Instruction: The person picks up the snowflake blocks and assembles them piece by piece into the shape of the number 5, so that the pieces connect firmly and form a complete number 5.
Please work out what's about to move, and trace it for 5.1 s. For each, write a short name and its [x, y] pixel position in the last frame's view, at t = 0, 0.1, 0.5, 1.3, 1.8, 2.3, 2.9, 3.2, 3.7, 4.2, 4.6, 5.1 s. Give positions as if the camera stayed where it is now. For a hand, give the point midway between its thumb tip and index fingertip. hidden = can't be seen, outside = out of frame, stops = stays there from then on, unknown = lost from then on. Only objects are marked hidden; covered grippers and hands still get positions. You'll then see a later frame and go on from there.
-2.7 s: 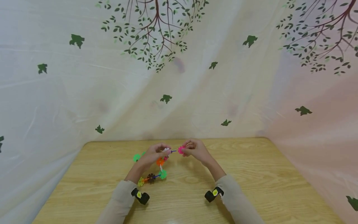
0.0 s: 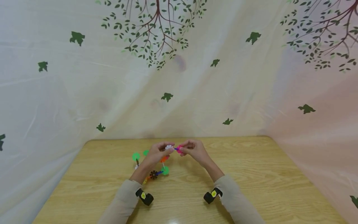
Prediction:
multicolored snowflake block chain: [154, 175] [154, 176] [154, 178] [152, 177] [151, 177] [151, 177] [151, 177] [151, 177] [151, 177] [153, 177] [158, 180] [162, 182]
pink snowflake block: [180, 150] [180, 149] [179, 150] [171, 144] [169, 143] [168, 142] [168, 143] [168, 142] [168, 143] [168, 143] stops
pink snowflake block: [167, 157] [167, 157] [167, 157] [167, 157] [167, 157] [165, 157] [169, 158] [171, 157] [177, 149] [178, 144] stops
left hand: [174, 147] [175, 147] [177, 148] [169, 144] [166, 142] [165, 141] [165, 142] [166, 142] [165, 142] [166, 142] [167, 143] [169, 144]
right hand: [180, 148] [180, 148] [179, 148] [176, 153] [170, 157] [166, 157] [170, 157] [172, 156] [177, 149] [179, 145] stops

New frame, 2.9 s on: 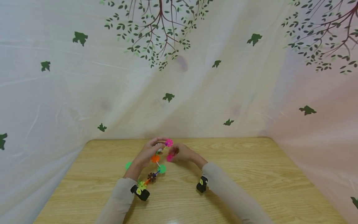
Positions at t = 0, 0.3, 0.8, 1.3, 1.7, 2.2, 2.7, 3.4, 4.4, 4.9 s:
multicolored snowflake block chain: [152, 177] [152, 177] [153, 178] [154, 178] [159, 180] [163, 182] stops
pink snowflake block: [170, 158] [173, 158] [178, 150] [179, 144] [178, 143] [178, 144] [175, 145] stops
right hand: [171, 157] [173, 157] [178, 149] [180, 146] [179, 144] [178, 145] [176, 145] stops

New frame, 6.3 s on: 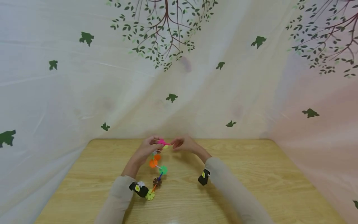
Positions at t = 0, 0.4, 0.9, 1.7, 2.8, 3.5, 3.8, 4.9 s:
yellow snowflake block: [166, 147] [166, 147] [166, 147] [166, 149] [179, 156] [181, 147] [179, 144] [178, 145]
right hand: [173, 147] [170, 147] [167, 146] [168, 149] [179, 154] [181, 146] stops

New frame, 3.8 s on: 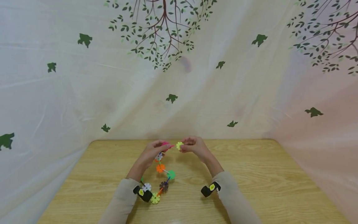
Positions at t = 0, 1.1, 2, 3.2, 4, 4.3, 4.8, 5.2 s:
pink snowflake block: [165, 144] [165, 143] [168, 145] [166, 146] [162, 145] [156, 144] [152, 150] [151, 150]
pink snowflake block: [171, 146] [171, 146] [173, 147] [171, 147] [167, 147] [162, 145] hidden hidden
yellow snowflake block: [180, 146] [178, 146] [178, 148] [176, 148] [173, 148] [168, 146] [162, 144] [161, 144]
left hand: [170, 145] [170, 145] [173, 145] [171, 147] [170, 146] [164, 144] [159, 143] [158, 143]
right hand: [181, 145] [179, 146] [181, 147] [178, 147] [176, 148] [174, 153] [166, 160] [161, 159]

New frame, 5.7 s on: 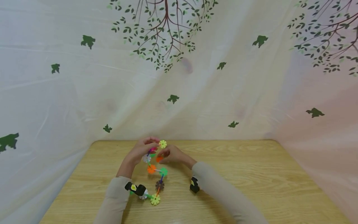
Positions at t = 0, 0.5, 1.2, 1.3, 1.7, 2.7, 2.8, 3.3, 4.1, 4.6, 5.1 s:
orange snowflake block: [159, 159] [167, 161] [173, 160] [174, 160] [178, 156] [174, 144] [174, 144] [172, 145] stops
right hand: [160, 160] [167, 162] [174, 159] [175, 159] [178, 155] [176, 144] [176, 145] [174, 146] stops

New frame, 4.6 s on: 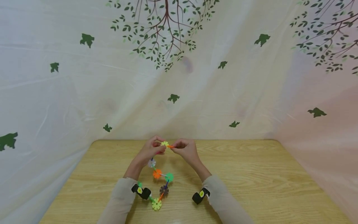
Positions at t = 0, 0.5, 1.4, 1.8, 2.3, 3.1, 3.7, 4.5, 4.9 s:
yellow snowflake block: [165, 144] [165, 145] [163, 146] [160, 145] [156, 145] [156, 144] [159, 144] stops
orange snowflake block: [170, 147] [170, 147] [169, 148] [166, 148] [162, 147] [161, 147] [165, 146] [168, 148] [168, 148]
green snowflake block: hidden hidden hidden [153, 156] [153, 156] [153, 156] [170, 159] [178, 153] [177, 148]
left hand: [166, 145] [166, 145] [165, 146] [162, 146] [158, 145] [158, 144] [163, 145] [166, 144] [166, 144]
right hand: [172, 148] [172, 148] [170, 149] [171, 151] [162, 156] [155, 157] [171, 159] [178, 150] [178, 147]

